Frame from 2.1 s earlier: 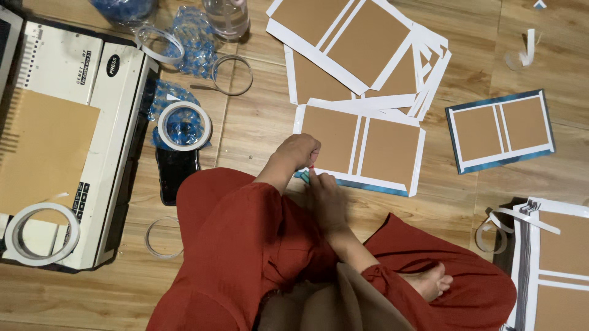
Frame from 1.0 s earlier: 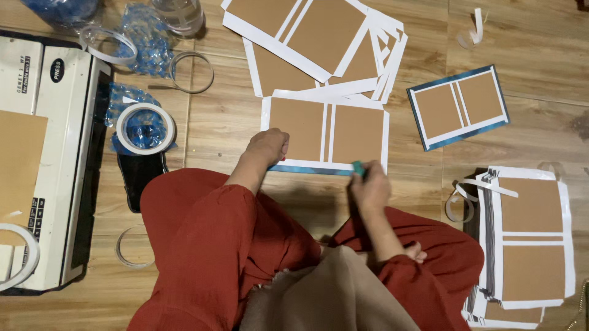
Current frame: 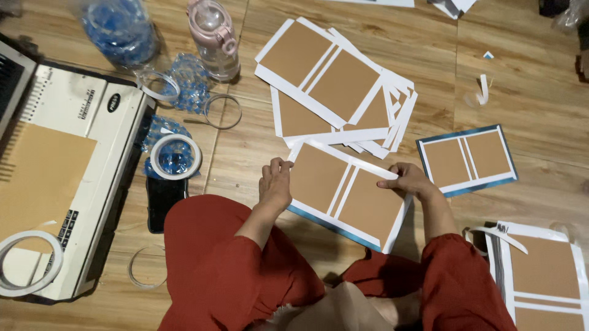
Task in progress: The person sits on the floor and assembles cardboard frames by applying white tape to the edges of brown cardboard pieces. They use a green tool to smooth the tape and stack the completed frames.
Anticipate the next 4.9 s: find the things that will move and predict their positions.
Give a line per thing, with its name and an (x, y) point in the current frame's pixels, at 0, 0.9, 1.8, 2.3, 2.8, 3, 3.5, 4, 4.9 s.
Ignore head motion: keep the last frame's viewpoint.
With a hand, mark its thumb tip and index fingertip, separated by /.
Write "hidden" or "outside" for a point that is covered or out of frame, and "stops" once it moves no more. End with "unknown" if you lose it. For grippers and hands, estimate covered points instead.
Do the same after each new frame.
brown cardboard cover with white and blue edges: (343, 192) (346, 166) (352, 176) (352, 178) (352, 178) (352, 177) (352, 178) (353, 178) (323, 172)
long white tape backing strip: hidden hidden hidden hidden hidden hidden hidden (405, 207) (449, 215)
left hand: (281, 196)/(290, 169) (301, 191)/(311, 180) (292, 190)/(294, 174) (291, 190)/(293, 174) (291, 191)/(293, 174) (292, 190)/(293, 174) (292, 191)/(293, 175) (292, 189)/(293, 173) (319, 214)/(318, 180)
right hand: (379, 190)/(390, 182) (325, 210)/(327, 210) (302, 204)/(303, 206) (302, 201)/(300, 198) (299, 204)/(303, 202) (298, 203)/(301, 201) (300, 201)/(300, 200) (437, 200)/(434, 203) (386, 187)/(392, 190)

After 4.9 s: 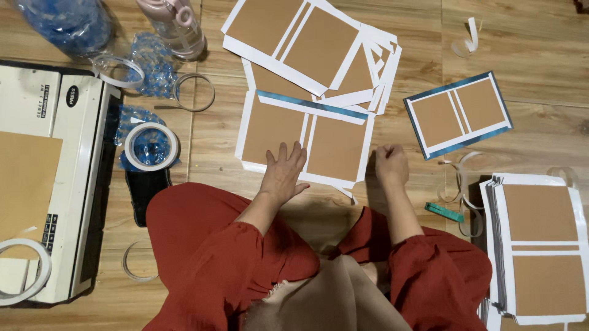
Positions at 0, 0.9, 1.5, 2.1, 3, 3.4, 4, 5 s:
brown cardboard cover with white and blue edges: (306, 142) (305, 139) (320, 148) (318, 145) (320, 143) (319, 143) (320, 141) (329, 140)
green smoothing tool: (444, 212) (444, 212) (444, 212) (444, 212) (444, 212) (444, 212) (444, 212) (361, 168)
left hand: (307, 185)/(302, 151) (309, 183)/(302, 148) (309, 170)/(307, 175) (306, 175)/(304, 159) (283, 173)/(279, 159) (343, 182)/(338, 169) (338, 178)/(335, 169) (287, 168)/(286, 158)
right hand: (375, 150)/(382, 152) (356, 141)/(367, 142) (327, 183)/(340, 158) (327, 178)/(334, 163) (381, 178)/(388, 167) (365, 185)/(371, 175) (392, 186)/(403, 175) (356, 172)/(365, 169)

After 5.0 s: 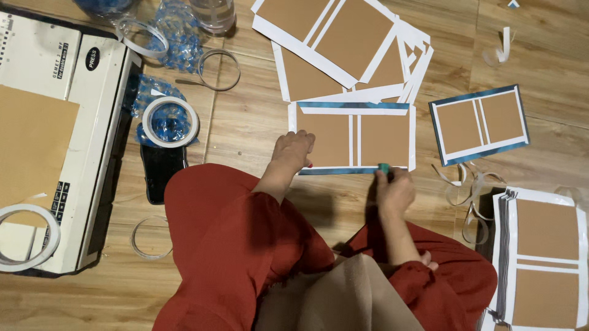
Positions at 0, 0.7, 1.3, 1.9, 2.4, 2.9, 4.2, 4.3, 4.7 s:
brown cardboard cover with white and blue edges: (354, 139) (353, 146) (349, 153) (349, 153) (349, 155) (349, 151) (372, 124) (360, 109) (341, 115)
green smoothing tool: (384, 170) (303, 184) (377, 137) (380, 124) (384, 122) (311, 123) (441, 182) stops
left hand: (308, 162)/(307, 151) (301, 162)/(305, 161) (298, 175)/(303, 127) (291, 158)/(303, 132) (291, 159)/(304, 133) (297, 148)/(300, 129) (319, 145)/(319, 132) (319, 148)/(318, 137) (312, 168)/(309, 167)
right hand: (374, 173)/(384, 171) (297, 188)/(301, 180) (372, 148)/(386, 131) (379, 133)/(384, 123) (385, 128)/(389, 118) (316, 134)/(317, 125) (415, 154)/(427, 156) (386, 157)/(392, 152) (342, 171)/(346, 167)

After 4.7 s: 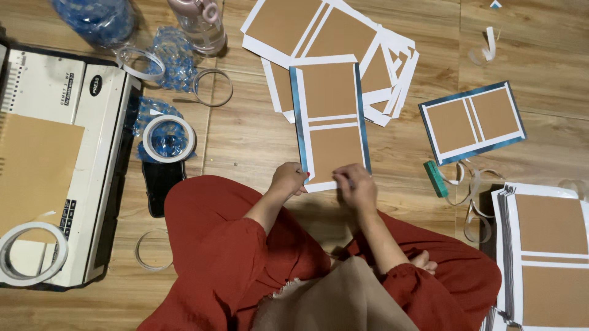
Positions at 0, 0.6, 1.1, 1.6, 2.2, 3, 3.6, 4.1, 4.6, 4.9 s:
short white tape backing strip: hidden hidden hidden hidden hidden hidden (338, 167) (415, 163) (379, 160) (410, 153)
left hand: (306, 175)/(305, 175) (302, 174)/(304, 179) (300, 172)/(303, 172) (300, 171)/(303, 171) (301, 171)/(304, 171) (298, 167)/(300, 163) (298, 166)/(301, 164) (304, 166)/(303, 164) (330, 173)/(331, 173) (319, 171)/(318, 175)
right hand: (335, 176)/(338, 172) (306, 192)/(313, 194) (305, 185)/(310, 184) (308, 184)/(311, 183) (311, 186)/(314, 183) (307, 178)/(309, 178) (380, 162)/(381, 159) (406, 162)/(407, 161) (358, 167)/(371, 164) (408, 168)/(413, 168)

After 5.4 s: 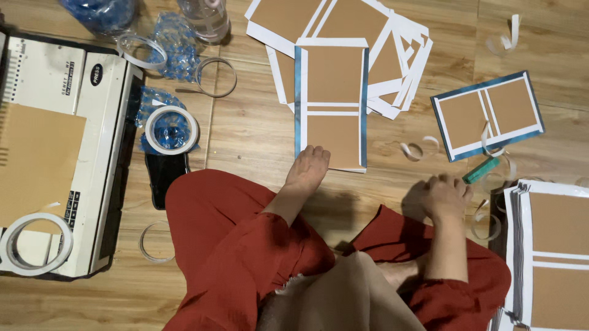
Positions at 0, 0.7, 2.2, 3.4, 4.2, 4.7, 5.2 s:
brown cardboard cover with white and blue edges: (331, 109) (331, 108) (335, 116) (333, 114) (319, 139) (314, 108) (313, 102)
green smoothing tool: (481, 170) (481, 170) (430, 162) (331, 171) (417, 160) stops
left hand: (321, 162)/(323, 160) (326, 168)/(325, 155) (315, 170)/(317, 147) (301, 162)/(314, 144) (307, 112)/(304, 102) (323, 160)/(315, 131) (317, 158)/(310, 124)
right hand: (424, 191)/(429, 183) (339, 170)/(350, 158) (428, 176)/(438, 166) (335, 180)/(342, 176) (313, 190)/(316, 193) (367, 164)/(367, 158) (315, 183)/(317, 182)

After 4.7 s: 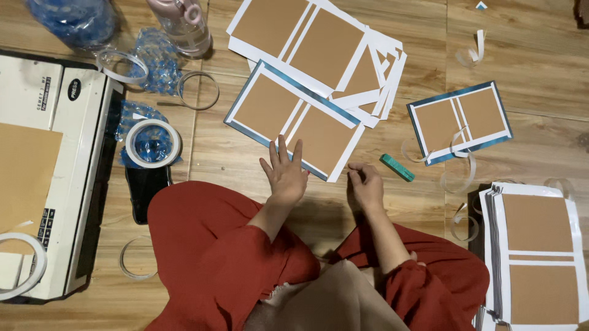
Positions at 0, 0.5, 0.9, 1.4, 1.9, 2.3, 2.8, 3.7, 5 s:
brown cardboard cover with white and blue edges: (295, 120) (295, 115) (308, 118) (310, 119) (310, 119) (311, 121) (310, 128) (305, 124) (307, 124)
green smoothing tool: (397, 167) (397, 167) (397, 167) (397, 167) (397, 167) (397, 167) (397, 167) (397, 167) (336, 170)
left hand: (305, 171)/(298, 143) (300, 169)/(293, 136) (301, 170)/(302, 139) (301, 171)/(303, 139) (300, 171)/(302, 140) (294, 173)/(302, 141) (301, 189)/(306, 155) (305, 183)/(302, 168) (295, 175)/(291, 162)
right hand: (350, 174)/(350, 167) (299, 194)/(301, 192) (312, 188)/(314, 187) (315, 188)/(315, 187) (312, 187)/(315, 187) (513, 185)/(522, 186) (338, 173)/(350, 171) (319, 185)/(328, 161) (338, 179)/(342, 166)

